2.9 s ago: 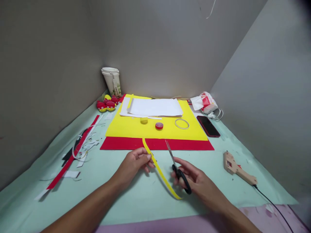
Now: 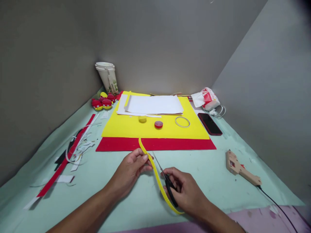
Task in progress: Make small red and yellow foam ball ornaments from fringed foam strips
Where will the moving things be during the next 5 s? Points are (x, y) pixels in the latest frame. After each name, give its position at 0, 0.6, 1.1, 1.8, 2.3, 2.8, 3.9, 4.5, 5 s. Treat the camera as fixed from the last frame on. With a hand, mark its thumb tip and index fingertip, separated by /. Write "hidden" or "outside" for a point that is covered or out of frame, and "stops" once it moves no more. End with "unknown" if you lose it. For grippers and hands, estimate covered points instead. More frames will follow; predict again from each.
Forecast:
left hand: (151, 155)/(152, 157) (152, 157)/(152, 159) (152, 157)/(152, 160) (153, 158)/(152, 160) (154, 159)/(155, 161) stops
right hand: (164, 190)/(161, 178) (163, 194)/(161, 178) (163, 193)/(160, 178) (164, 194)/(161, 177) (171, 193)/(161, 177) (168, 192)/(162, 176) (167, 194)/(163, 178) (171, 192)/(163, 178) (170, 192)/(163, 177)

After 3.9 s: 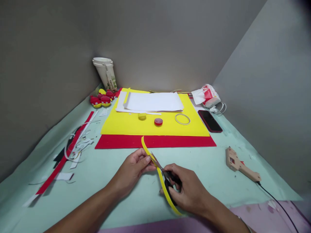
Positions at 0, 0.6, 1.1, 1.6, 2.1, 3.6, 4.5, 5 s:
black-handled scissors: (165, 173) (164, 173) (164, 173) (164, 173) (164, 173) (164, 173) (164, 173) (172, 166)
right hand: (167, 191)/(163, 175) (171, 189)/(162, 175) (169, 189)/(162, 174) (167, 189)/(162, 174) (166, 187)/(162, 175) (166, 189)/(162, 174) (166, 187)/(162, 174) (167, 175)/(166, 161)

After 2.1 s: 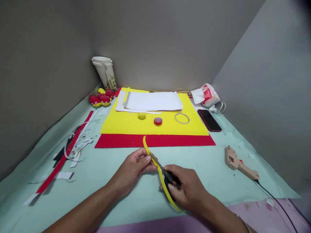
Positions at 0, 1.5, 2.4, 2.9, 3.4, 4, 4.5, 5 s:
yellow foam strip: (160, 173) (159, 173) (161, 174) (160, 175) (161, 181) (163, 178) (164, 173) (161, 170)
black-handled scissors: (164, 172) (164, 172) (164, 172) (171, 165) (167, 169) (168, 162) (173, 157) (174, 156)
left hand: (155, 156)/(156, 158) (153, 155)/(153, 157) (154, 155)/(155, 158) (155, 160)/(156, 162) (158, 164)/(158, 158) (160, 164)/(158, 165) (145, 151)/(151, 151) (139, 147)/(144, 145)
right hand: (166, 186)/(162, 174) (165, 187)/(161, 173) (165, 186)/(161, 173) (166, 173)/(165, 160) (164, 185)/(162, 163) (163, 184)/(163, 156) (166, 176)/(166, 152) (169, 176)/(168, 153)

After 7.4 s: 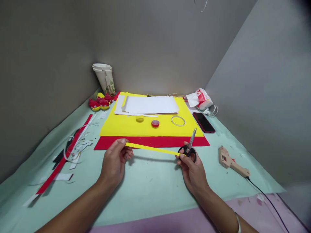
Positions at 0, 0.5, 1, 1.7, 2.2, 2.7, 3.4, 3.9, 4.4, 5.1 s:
yellow foam strip: (152, 149) (154, 149) (152, 148) (162, 156) (166, 176) (155, 193) (148, 168) (154, 161) (144, 151) (136, 146)
black-handled scissors: (189, 147) (189, 146) (189, 147) (195, 145) (194, 144) (179, 150) (159, 172) (164, 163) (164, 164) (166, 167)
left hand: (128, 140)/(128, 143) (128, 139)/(128, 139) (132, 141)/(125, 135) (145, 151)/(144, 158) (157, 193)/(159, 190) (162, 182)/(161, 185) (144, 147)/(143, 151) (153, 158)/(153, 164) (153, 157)/(151, 163) (152, 160)/(150, 157)
right hand: (181, 154)/(185, 144) (180, 155)/(185, 144) (181, 154)/(185, 144) (186, 150)/(191, 142) (185, 149)/(189, 141) (170, 160)/(174, 147) (156, 186)/(153, 171) (159, 175)/(158, 163) (158, 176)/(157, 164) (175, 170)/(163, 163)

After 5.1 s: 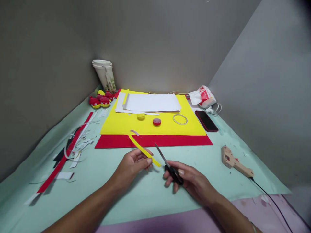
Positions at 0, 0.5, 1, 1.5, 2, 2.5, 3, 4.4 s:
yellow foam strip: (138, 145) (138, 143) (137, 140) (142, 140) (144, 140) stops
black-handled scissors: (169, 167) (168, 169) (169, 172) stops
left hand: (154, 159)/(152, 157) (153, 158)/(152, 150) (153, 158)/(151, 151) (154, 159)/(150, 154) (154, 160)/(150, 155) (155, 160)/(151, 155) (154, 159)/(151, 155) (156, 161)/(153, 156)
right hand: (178, 170)/(165, 163) (171, 181)/(164, 165) (169, 188)/(163, 169) (171, 192)/(163, 171) (170, 193)/(164, 171) (169, 191)/(163, 171) stops

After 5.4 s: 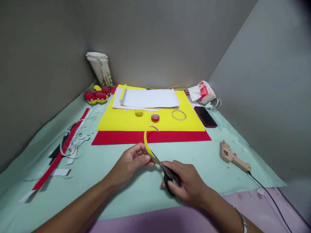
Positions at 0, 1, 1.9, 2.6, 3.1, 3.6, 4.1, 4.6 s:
left hand: (153, 156)/(154, 154) (151, 152)/(151, 151) (152, 151)/(150, 151) (153, 152)/(151, 152) (153, 152)/(151, 153) (150, 148)/(148, 152) stops

